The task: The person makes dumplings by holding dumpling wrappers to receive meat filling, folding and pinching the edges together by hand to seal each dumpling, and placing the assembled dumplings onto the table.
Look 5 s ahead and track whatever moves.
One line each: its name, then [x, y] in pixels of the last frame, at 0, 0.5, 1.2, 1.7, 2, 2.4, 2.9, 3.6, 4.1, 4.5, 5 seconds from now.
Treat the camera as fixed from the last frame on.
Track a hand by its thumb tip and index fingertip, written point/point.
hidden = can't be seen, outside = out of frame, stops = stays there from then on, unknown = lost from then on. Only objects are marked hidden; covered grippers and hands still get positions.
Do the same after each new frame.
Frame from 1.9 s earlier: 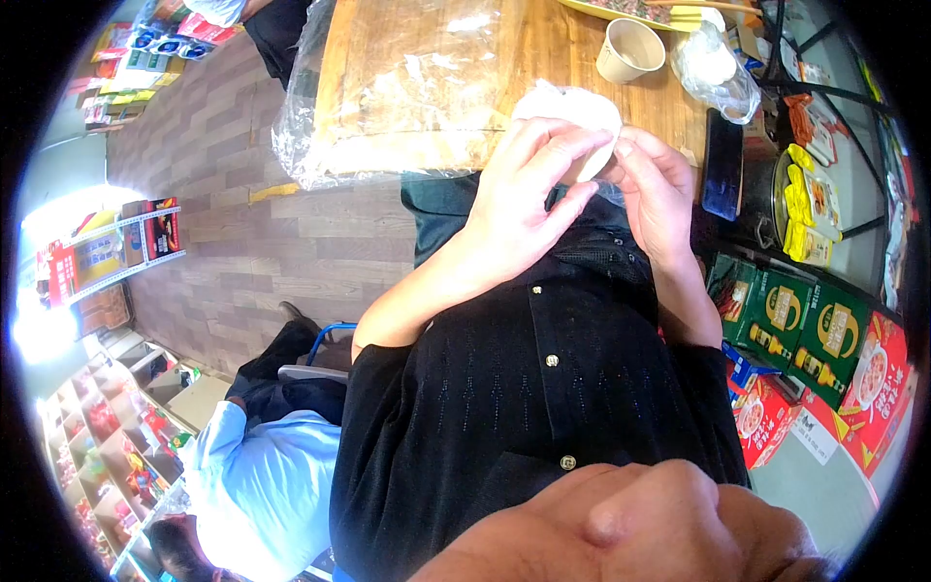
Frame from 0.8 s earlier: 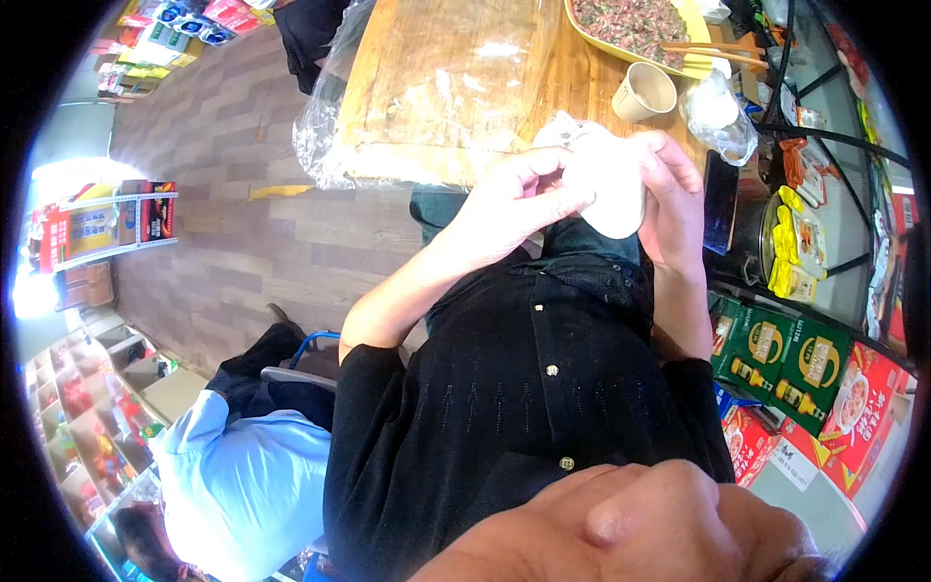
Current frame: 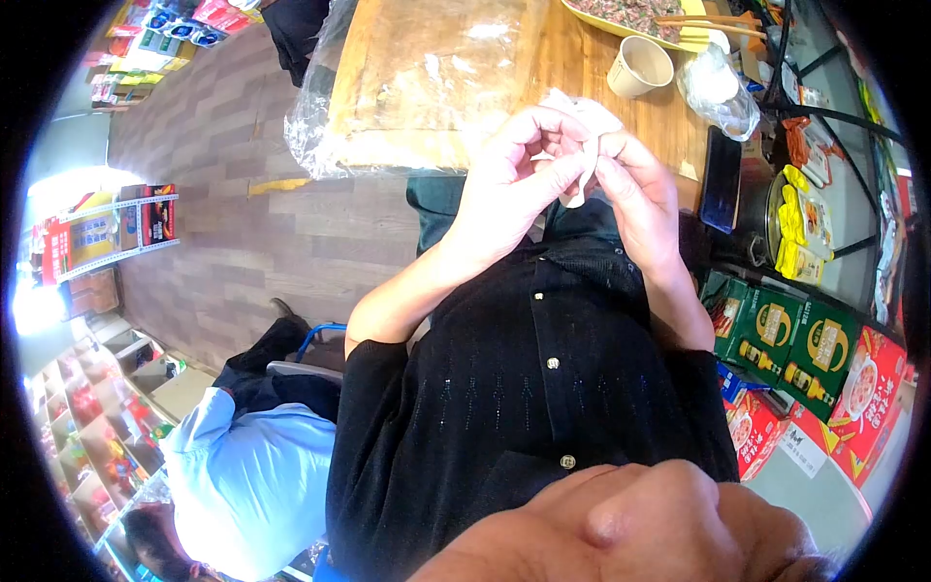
round white dumpling wrapper: [586, 166] [597, 178] [596, 176] [599, 174] [599, 174] [596, 173] [593, 172] [598, 143] [589, 152] stops
round white dumpling wrapper: [589, 166] [600, 178] [598, 176] [601, 174] [600, 174] [598, 174] [596, 172] [600, 143] [592, 152] stops
left hand: [581, 162]/[583, 140] [594, 172]/[593, 151] [592, 168]/[591, 148] [596, 170]/[597, 149] [595, 172]/[596, 152] [593, 173]/[594, 152] [592, 172]/[593, 152] [595, 179]/[591, 161] [582, 158]/[586, 153] [591, 161]/[587, 160] [592, 168]/[586, 165]
right hand: [602, 160]/[585, 166] [617, 171]/[593, 174] [616, 169]/[595, 173] [613, 169]/[600, 177] [611, 170]/[598, 177] [607, 170]/[600, 177] [603, 165]/[594, 179] [630, 131]/[608, 142] [598, 158]/[594, 130] stops

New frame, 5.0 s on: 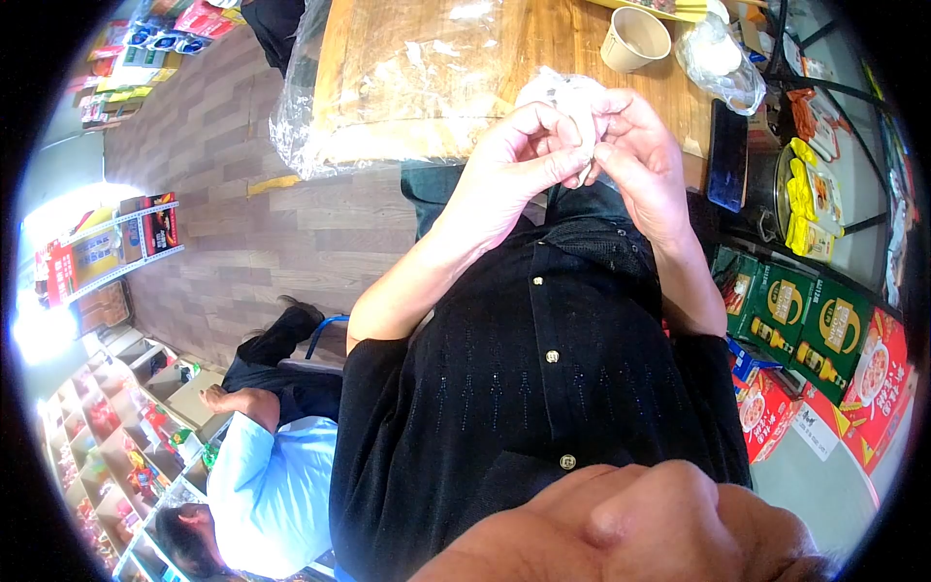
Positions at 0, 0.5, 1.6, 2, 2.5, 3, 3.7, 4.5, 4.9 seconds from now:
round white dumpling wrapper: [585, 141] [585, 138] [595, 119] [596, 110] [577, 139] [574, 136] [580, 139] [595, 145] [587, 150]
round white dumpling wrapper: [588, 141] [588, 138] [598, 119] [599, 110] [580, 139] [577, 135] [583, 139] [598, 145] [590, 149]
left hand: [583, 154]/[577, 151] [581, 148]/[577, 143] [603, 163]/[597, 141] [590, 138]/[587, 143] [574, 134]/[570, 142] [575, 139]/[567, 147] [572, 128]/[576, 139] [587, 130]/[591, 142] [583, 145]/[577, 144]
right hand: [593, 143]/[587, 104] [593, 137]/[589, 102] [618, 119]/[625, 73] [603, 119]/[612, 82] [583, 132]/[594, 90] [582, 137]/[594, 92] [596, 129]/[594, 120] [603, 140]/[602, 153] [598, 146]/[601, 149]

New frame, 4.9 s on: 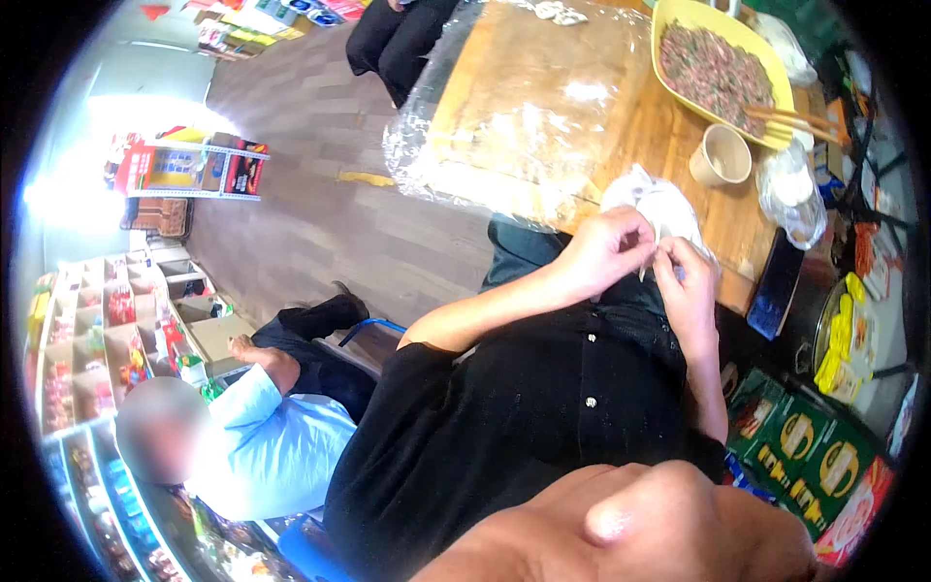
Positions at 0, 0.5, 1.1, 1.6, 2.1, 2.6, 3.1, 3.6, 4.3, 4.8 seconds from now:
right hand: [660, 252]/[662, 255] [659, 253]/[661, 260] [663, 256]/[662, 270] [662, 257]/[660, 269] [658, 256]/[660, 269] [658, 256]/[655, 266] stops

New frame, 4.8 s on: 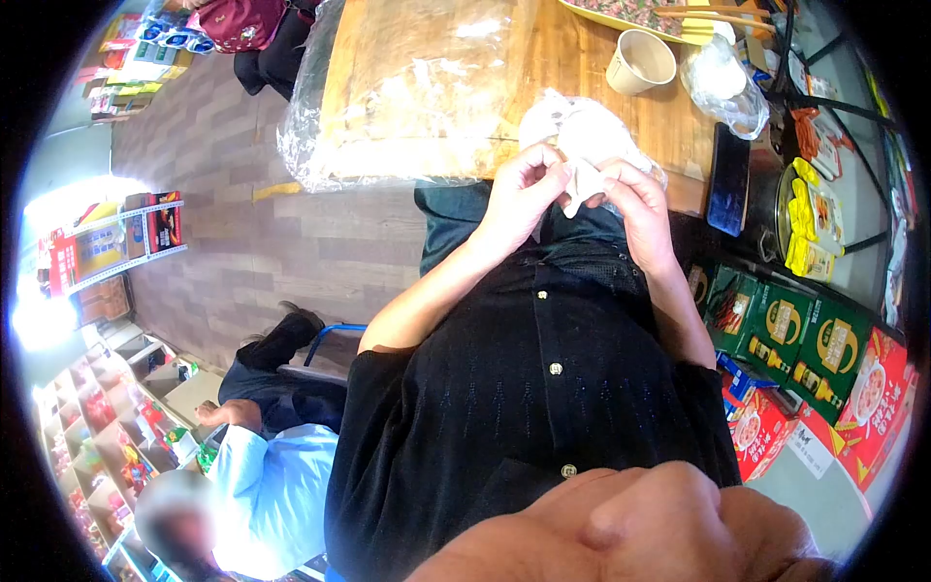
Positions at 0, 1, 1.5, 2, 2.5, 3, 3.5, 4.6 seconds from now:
round white dumpling wrapper: [577, 182] [585, 162] [543, 164] [485, 165] [527, 172] [530, 169] [508, 229] [554, 184]
round white dumpling wrapper: [586, 179] [597, 157] [629, 167] [583, 154] [588, 148] [592, 143] stops
left hand: [569, 168]/[568, 178] [548, 155]/[564, 156] [503, 139]/[551, 124] [454, 161]/[487, 137] [507, 179]/[486, 111] [487, 171]/[480, 117] [473, 172]/[538, 179] [540, 145]/[581, 156]
right hand: [605, 180]/[595, 190] [638, 160]/[610, 141] [676, 163]/[642, 141] [620, 137]/[608, 139] [570, 159]/[549, 152] [557, 165]/[552, 163] [507, 201]/[521, 189] outside

